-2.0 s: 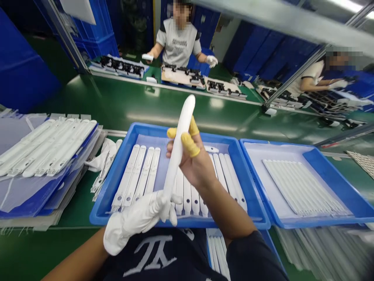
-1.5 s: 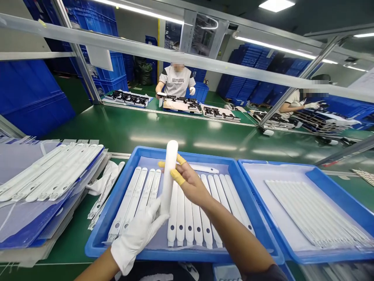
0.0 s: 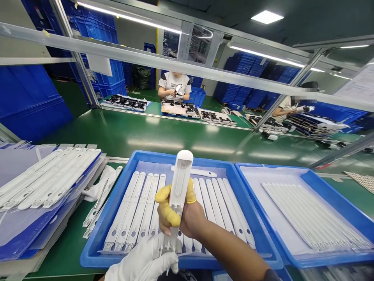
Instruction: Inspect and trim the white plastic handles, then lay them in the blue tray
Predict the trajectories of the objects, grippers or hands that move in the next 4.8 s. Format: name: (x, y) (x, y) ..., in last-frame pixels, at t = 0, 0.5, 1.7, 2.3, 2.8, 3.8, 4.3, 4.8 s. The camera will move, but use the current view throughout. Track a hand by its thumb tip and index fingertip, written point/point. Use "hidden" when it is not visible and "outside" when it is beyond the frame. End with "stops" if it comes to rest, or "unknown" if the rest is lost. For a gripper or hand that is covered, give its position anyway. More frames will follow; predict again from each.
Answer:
white plastic handle: (177, 201) (183, 214) (173, 187) (175, 185) (166, 194) (164, 204) stops
white plastic handle: (177, 217) (177, 217) (177, 217) (177, 217) (177, 217) (177, 208) (177, 202) (184, 181)
left hand: (178, 251)/(179, 256) (172, 259)/(169, 272) (167, 228)/(178, 236) (176, 231)/(179, 224) (164, 218)/(163, 202) unknown
right hand: (192, 173)/(157, 202) (212, 153)/(173, 178) (179, 151)/(175, 143) (183, 173)/(174, 165) (169, 181)/(167, 168) (185, 176)/(175, 174) (189, 176)/(161, 167) (185, 147)/(180, 141)

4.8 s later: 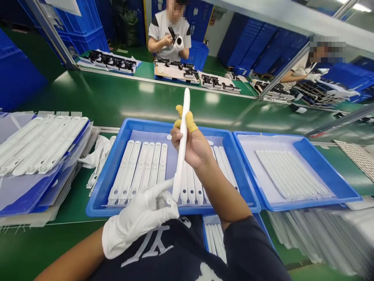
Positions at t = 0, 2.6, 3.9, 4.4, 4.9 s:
white plastic handle: (182, 145) hidden hidden (168, 165) (168, 165)
white plastic handle: (183, 183) (183, 183) (182, 173) (192, 181) (177, 166)
right hand: (184, 109)/(178, 103) (186, 165)/(180, 170) (203, 149)/(155, 166) (218, 124)/(179, 140) (198, 129)/(159, 143)

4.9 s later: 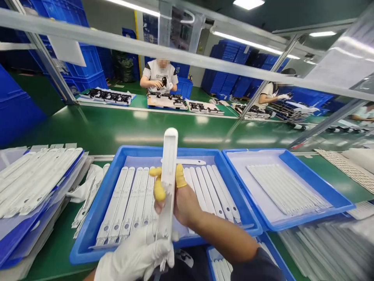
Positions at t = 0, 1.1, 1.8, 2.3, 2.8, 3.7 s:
white plastic handle: (167, 191) (166, 176) (172, 182) (175, 188) (169, 195) hidden
white plastic handle: (188, 216) (188, 216) (188, 216) (188, 216) (188, 216) (171, 193)
left hand: (173, 237)/(174, 246) (157, 186)/(170, 210) (167, 211)/(180, 221) (176, 207)/(175, 195) (181, 201)/(177, 198) (177, 220)/(175, 226)
right hand: (182, 155)/(148, 170) (170, 150)/(160, 153) (167, 170)/(168, 150) (178, 163)/(168, 164) (186, 189)/(180, 194) (176, 187)/(168, 194)

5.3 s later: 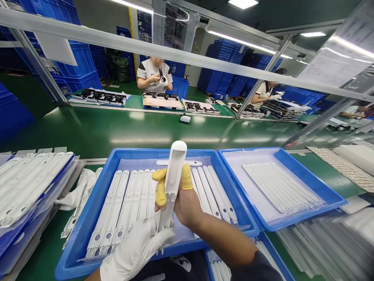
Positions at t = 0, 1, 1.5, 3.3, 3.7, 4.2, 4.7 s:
white plastic handle: (171, 191) (179, 199) (164, 201) (177, 226) (165, 222) (162, 236) (168, 201)
right hand: (190, 160)/(152, 180) (143, 191)/(169, 201) (173, 167)/(148, 188) (193, 177)/(155, 196) (177, 176)/(144, 199) (133, 209)/(153, 218) (164, 174)/(161, 180)

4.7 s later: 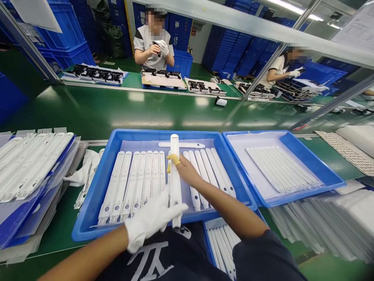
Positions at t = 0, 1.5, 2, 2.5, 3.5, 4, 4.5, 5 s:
white plastic handle: (175, 180) (183, 198) (183, 198) (183, 198) (183, 198) (183, 198) hidden hidden
white plastic handle: (193, 192) (180, 169) (169, 180) (175, 183) (162, 202) (155, 208) (161, 208) (161, 211)
left hand: (184, 205)/(183, 193) (187, 210)/(186, 204) (177, 221)/(182, 228) unknown
right hand: (170, 155)/(167, 162) (181, 153)/(181, 141) (180, 148)/(144, 155) (189, 136)/(157, 144) (161, 150)/(152, 174) (156, 155)/(145, 191) (159, 151)/(145, 185) (163, 154)/(147, 187)

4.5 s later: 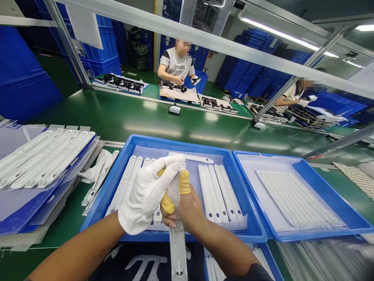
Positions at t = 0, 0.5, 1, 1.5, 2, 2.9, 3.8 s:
white plastic handle: (176, 222) (177, 225) (176, 223) (174, 222) (190, 207) (186, 168) (189, 155)
right hand: (182, 165)/(162, 194) (187, 170)/(165, 198) (184, 170)/(163, 193) (176, 168)/(165, 193) (202, 152)/(177, 179) (190, 136)/(185, 135) (189, 148)/(190, 138)

